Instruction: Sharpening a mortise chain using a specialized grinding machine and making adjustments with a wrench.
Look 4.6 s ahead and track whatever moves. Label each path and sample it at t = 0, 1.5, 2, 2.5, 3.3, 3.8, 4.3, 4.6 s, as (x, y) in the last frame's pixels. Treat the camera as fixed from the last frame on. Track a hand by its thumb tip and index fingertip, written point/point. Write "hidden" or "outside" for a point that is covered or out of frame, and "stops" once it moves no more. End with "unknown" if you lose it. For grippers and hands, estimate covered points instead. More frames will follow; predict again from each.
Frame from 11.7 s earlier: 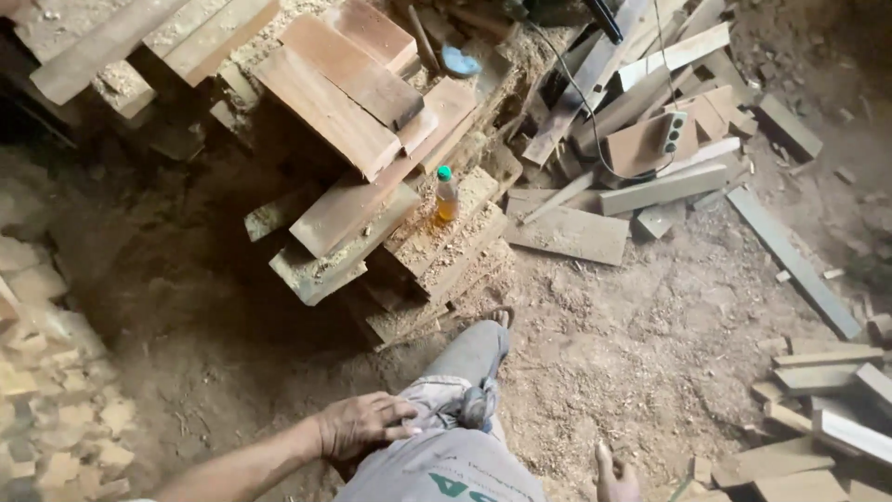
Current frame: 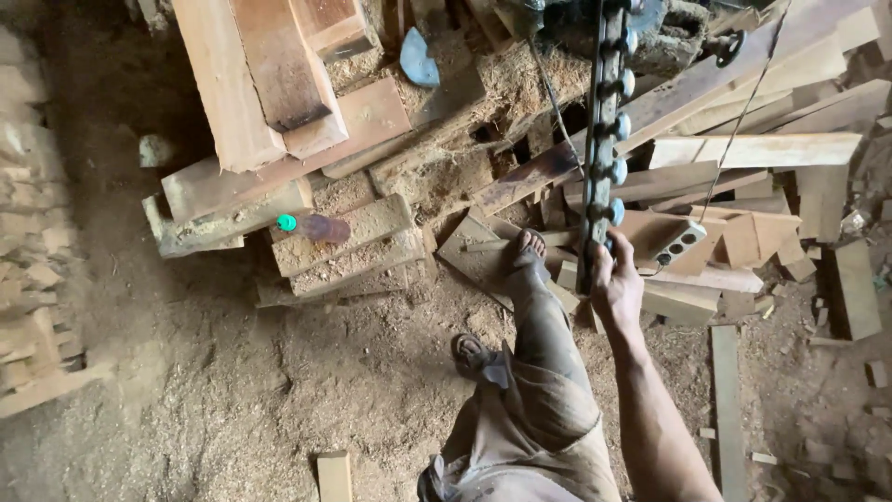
long metal blade clamp bar with row of knobs: (606, 119) (605, 105) outside outside (623, 81) (612, 101) (609, 131) (615, 123)
right hand: (598, 245)/(607, 228) (599, 232)/(606, 212) (629, 18)/(629, 6) (627, 8)/(626, 5) (609, 234)/(612, 219) (598, 253)/(613, 260) (636, 142)/(644, 149) (622, 21)/(633, 53)

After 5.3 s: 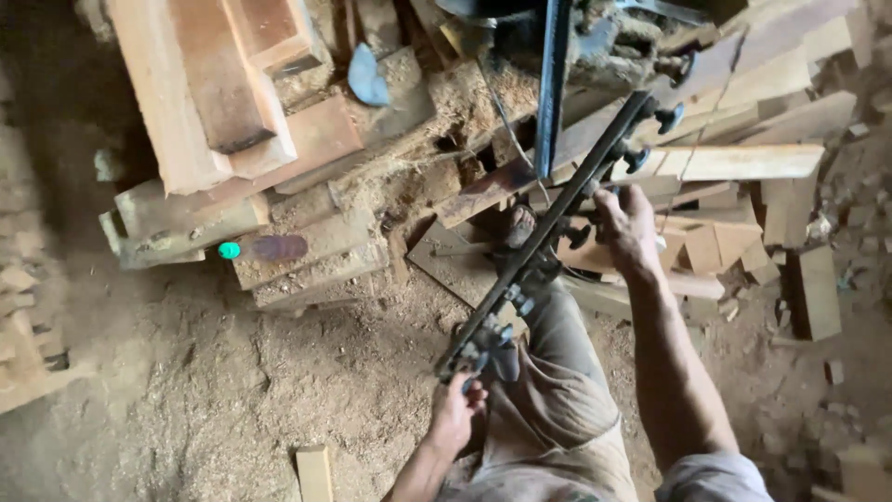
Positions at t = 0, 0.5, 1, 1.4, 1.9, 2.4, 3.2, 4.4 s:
long metal blade clamp bar with row of knobs: (552, 234) (569, 376) (584, 413) (584, 415) (580, 415) (577, 413) (543, 399) (508, 330)
left hand: (466, 371)/(477, 370) (421, 430)/(420, 440) (440, 435)/(435, 453) (427, 437)/(429, 452) (415, 436)/(412, 451) (412, 433)/(415, 453) (391, 452)/(384, 452) (385, 451)/(379, 444)
right hand: (603, 189)/(604, 199) (648, 379)/(647, 375) (655, 430)/(652, 423) (652, 432)/(651, 428) (653, 429)/(643, 426) (649, 429)/(645, 433) (606, 415)/(613, 406) (575, 307)/(574, 293)

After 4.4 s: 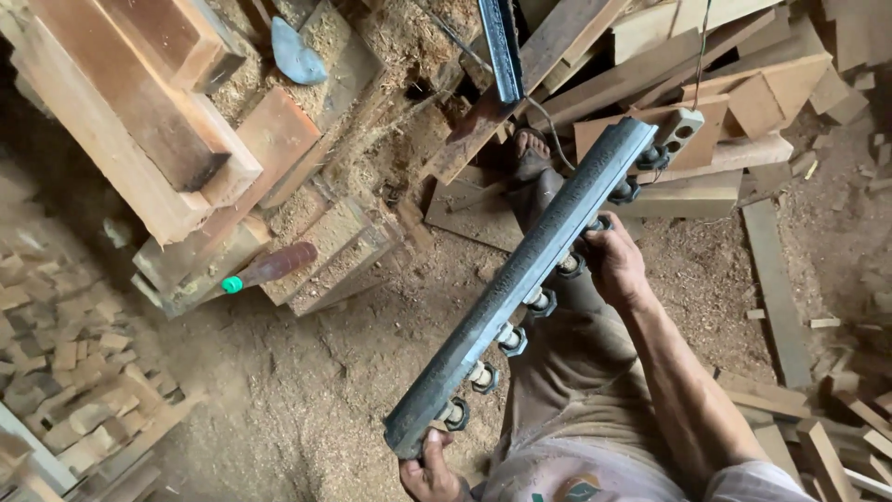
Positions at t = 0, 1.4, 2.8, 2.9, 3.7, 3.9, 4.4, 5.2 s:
long metal blade clamp bar with row of knobs: (524, 283) (498, 160) (514, 67) (516, 66) (523, 86) (521, 88) (521, 94) (524, 97)
left hand: (432, 434)/(426, 427) (516, 345)/(531, 348) (545, 247)/(571, 255) (548, 250)/(575, 257) (549, 259)/(577, 267) stops
right hand: (593, 238)/(589, 222) (490, 79)/(516, 77) outside outside outside outside outside outside

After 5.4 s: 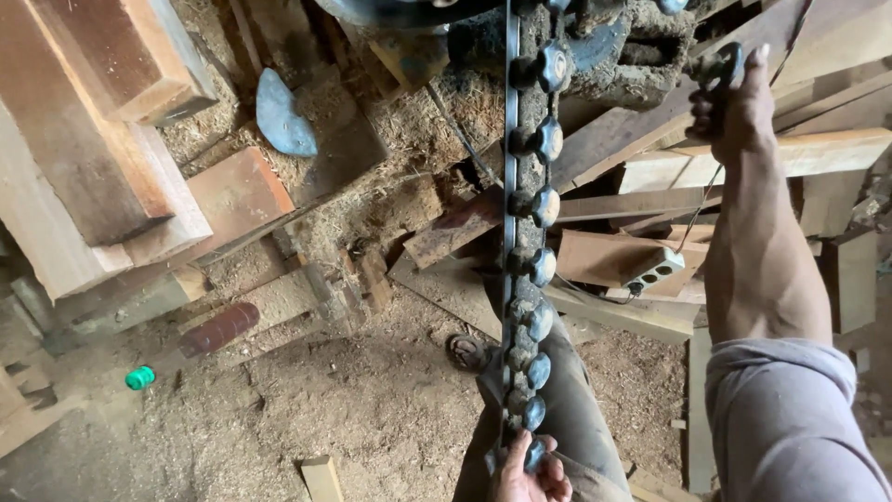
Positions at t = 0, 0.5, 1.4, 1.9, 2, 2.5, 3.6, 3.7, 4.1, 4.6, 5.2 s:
long metal blade clamp bar with row of knobs: (530, 230) (533, 233) (535, 235) (537, 236) (536, 233) (537, 234) (527, 237) (523, 241) (516, 246) (523, 67) (514, 224)
small black adjustment handwheel: (726, 68) (727, 71) (718, 71) (719, 71) (725, 68) (715, 69) (708, 148) stops
left hand: (523, 429)/(551, 445) (525, 430)/(555, 445) (526, 430)/(557, 447) (528, 433)/(559, 449) (527, 429)/(558, 446) (529, 429)/(562, 449) (526, 500)/(508, 458) (504, 493)/(494, 452) (427, 477)/(431, 459) (448, 479)/(450, 481) (447, 484)/(449, 478)
right hand: (771, 49)/(706, 78) (764, 44)/(686, 74) (778, 44)/(691, 72) (733, 43)/(708, 70) (745, 48)/(684, 76) (729, 40)/(719, 66) (519, 436)/(540, 399) (521, 443)/(539, 400) (520, 419)/(534, 369) (533, 115)/(544, 81) (521, 400)/(531, 356)

